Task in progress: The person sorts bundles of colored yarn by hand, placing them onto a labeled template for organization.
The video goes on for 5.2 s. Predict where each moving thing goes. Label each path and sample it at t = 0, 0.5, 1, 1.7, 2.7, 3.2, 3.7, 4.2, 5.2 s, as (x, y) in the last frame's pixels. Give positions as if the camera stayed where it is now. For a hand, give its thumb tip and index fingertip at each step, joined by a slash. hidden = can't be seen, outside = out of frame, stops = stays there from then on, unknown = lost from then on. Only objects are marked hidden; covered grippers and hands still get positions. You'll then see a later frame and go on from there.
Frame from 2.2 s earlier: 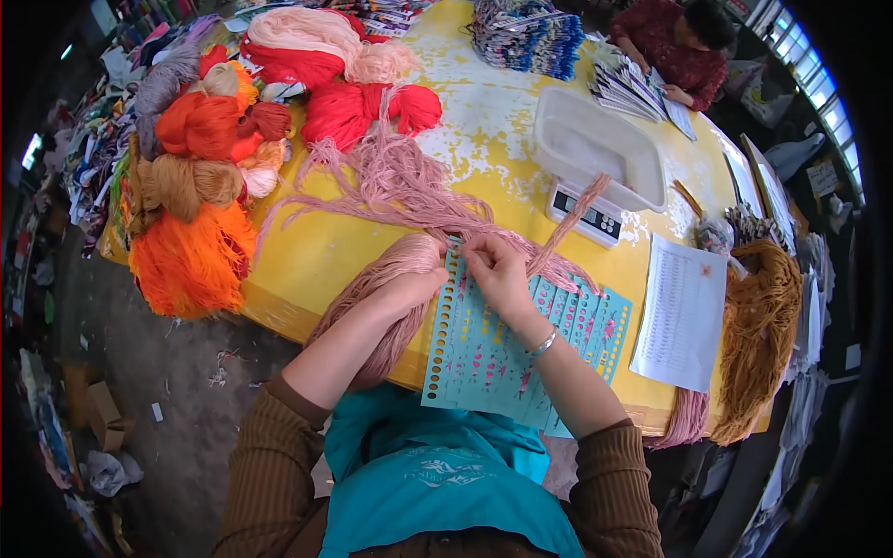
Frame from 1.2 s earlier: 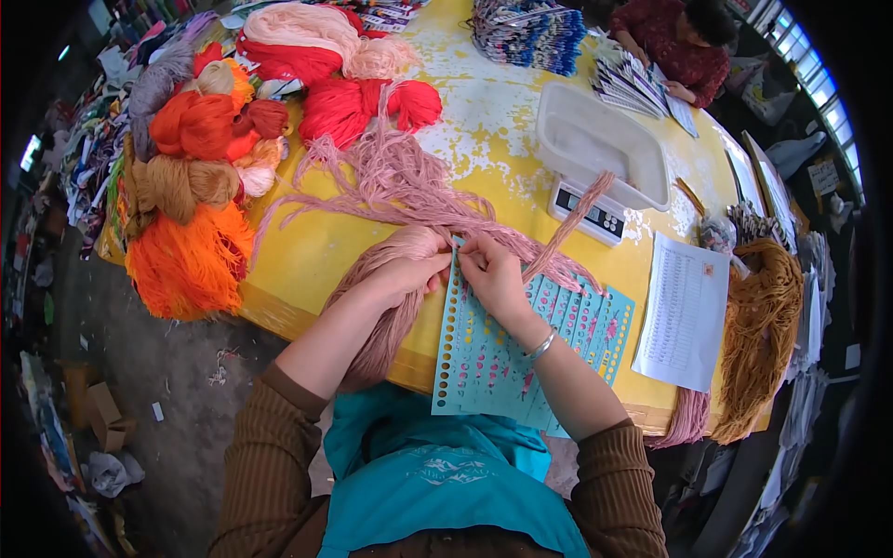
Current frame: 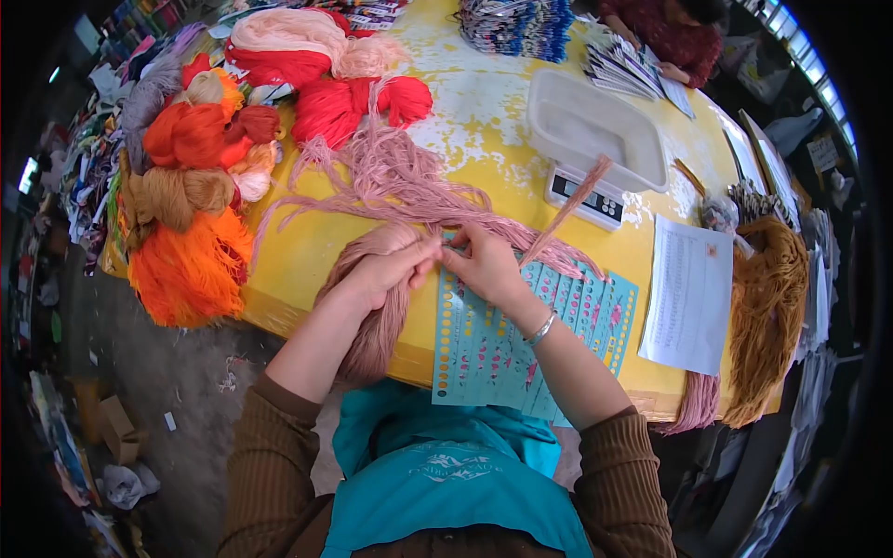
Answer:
dusty pink yarn skein: (374, 286) (381, 276) (292, 286) (350, 279) (304, 302) (326, 338) (323, 349) (325, 339) (262, 349)
thin bunch of pink yarn strands: (558, 218) (560, 217) (363, 241) (371, 229) (368, 228) (368, 228) (368, 228) (368, 228) hidden
thin bunch of pink yarn strands: hidden hidden hidden hidden hidden hidden hidden (394, 332) (401, 92)
left hand: (438, 238)/(436, 259) (457, 257)/(459, 249) (250, 207)/(255, 222) (411, 254)/(402, 257) (277, 239)/(337, 218) (348, 327)/(383, 295) (366, 352)/(386, 310) (363, 351)/(381, 300) (161, 378)/(162, 383)
right hand: (444, 253)/(460, 248) (448, 245)/(456, 235) (441, 245)/(456, 242) (454, 259)/(458, 248) (421, 263)/(427, 244) (409, 319)/(411, 317) (388, 344)/(390, 341) (406, 334)/(407, 329) unknown

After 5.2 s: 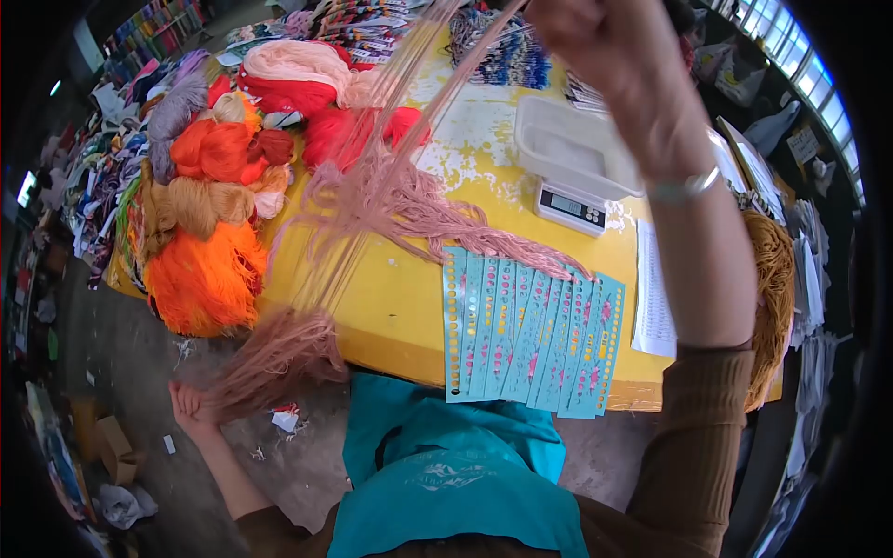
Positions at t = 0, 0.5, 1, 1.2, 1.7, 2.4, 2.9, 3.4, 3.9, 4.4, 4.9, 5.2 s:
dusty pink yarn skein: (272, 360) (264, 373) (248, 402) (265, 388) (353, 359) (374, 352) stops
thin bunch of pink yarn strands: (426, 112) (375, 106) (266, 105) (324, 208) (382, 298) (404, 292) stops

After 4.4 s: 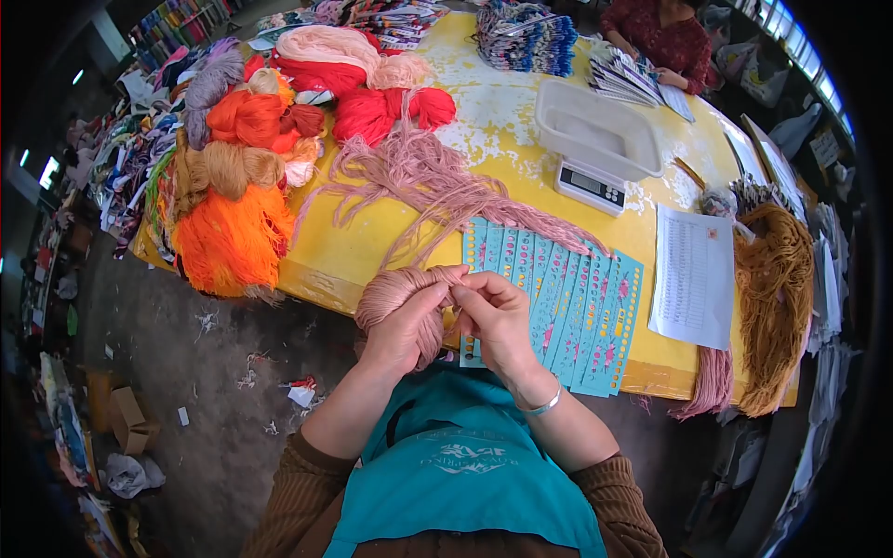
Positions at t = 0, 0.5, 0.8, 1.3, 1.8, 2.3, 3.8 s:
left hand: (444, 288)/(462, 273) (437, 283)/(455, 268) (427, 276)/(460, 268) (430, 285)/(459, 273) (441, 289)/(464, 275) stops
right hand: (458, 291)/(455, 289) (480, 278)/(475, 280) (454, 289)/(451, 290) (461, 293)/(458, 294) (461, 293)/(461, 295) (459, 295)/(461, 294) (479, 281)/(480, 286)

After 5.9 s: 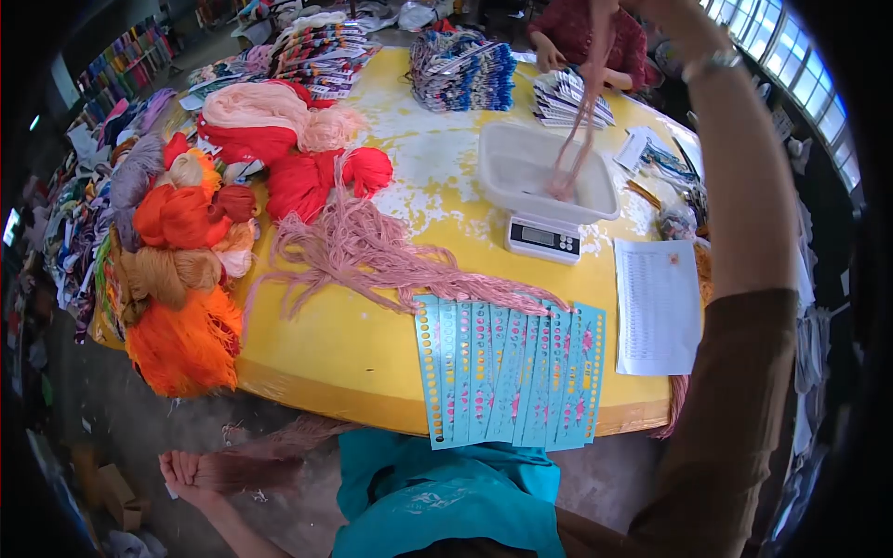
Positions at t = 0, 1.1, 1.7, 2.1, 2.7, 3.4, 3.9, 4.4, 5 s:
dusty pink yarn skein: hidden (363, 403) (370, 398) (362, 400) (362, 404) (350, 375) (374, 359) (371, 349) (374, 348)
thin bunch of pink yarn strands: hidden (556, 192) (556, 192) (556, 192) (555, 209) (595, 269) (571, 284) stops

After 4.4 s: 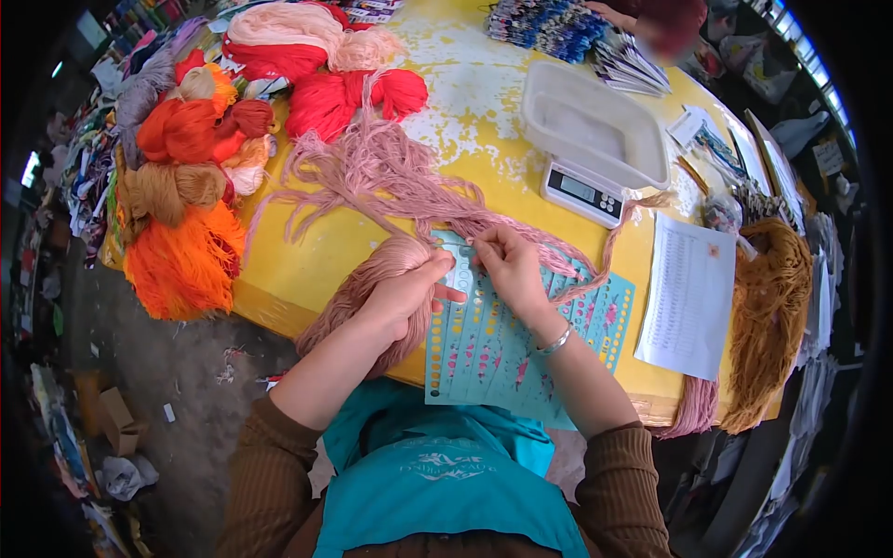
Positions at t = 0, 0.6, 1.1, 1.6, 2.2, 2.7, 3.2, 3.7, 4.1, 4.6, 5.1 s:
dusty pink yarn skein: (374, 283) (379, 282) (379, 281) (381, 274) (370, 272) (367, 277) (383, 279) (395, 274) (298, 291) (335, 273) (340, 269)
thin bunch of pink yarn strands: (608, 248) (610, 250) (609, 251) (609, 251) (609, 255) (607, 255) (607, 256) (606, 253) (375, 234) (396, 248) (411, 247)
left hand: (449, 258)/(455, 261) (463, 276)/(460, 252) (456, 257)/(464, 258) (460, 256)/(464, 266) (433, 252)/(432, 258) (435, 246)/(435, 258) (459, 265)/(459, 274) (470, 265)/(464, 274) (269, 223)/(270, 235) (389, 257)/(382, 249) (402, 247)/(392, 245)
right hand: (479, 246)/(479, 247) (483, 251)/(479, 252) (478, 257)/(477, 253) (474, 257)/(479, 252) (470, 263)/(475, 257) (465, 261)/(474, 256) (458, 256)/(476, 251) (462, 253)/(471, 245) (455, 251)/(471, 251) (463, 266)/(465, 255) (470, 258)/(473, 252)

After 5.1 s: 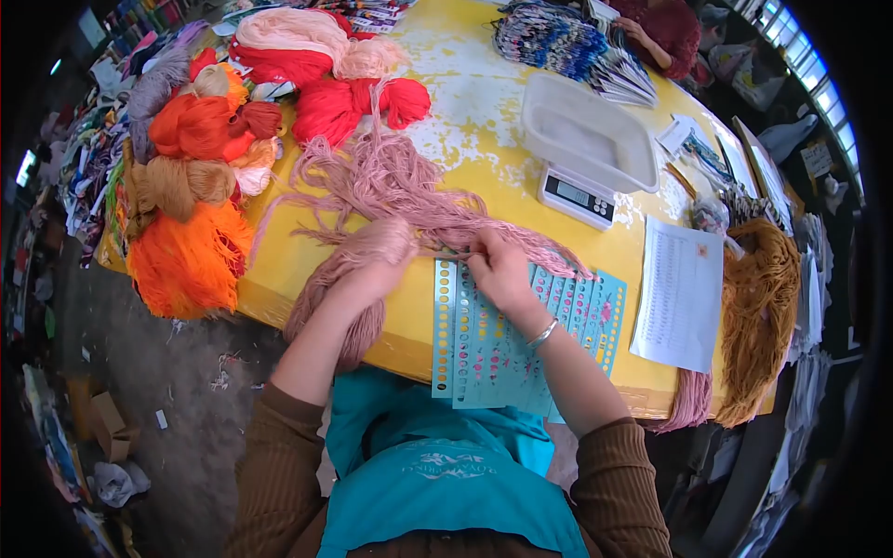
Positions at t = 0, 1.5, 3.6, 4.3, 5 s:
dusty pink yarn skein: (349, 268) (326, 331) (259, 437) (290, 379) (334, 385)
thin bunch of pink yarn strands: hidden hidden (606, 111) (622, 156) (622, 156)
left hand: (409, 247)/(399, 245) (373, 336)/(383, 292) (184, 421)/(186, 425) (208, 364)/(229, 350) (272, 323)/(304, 315)
right hand: (475, 258)/(477, 252) (391, 335)/(393, 327) (651, 31)/(649, 38) (649, 238)/(653, 226) (620, 199)/(626, 188)

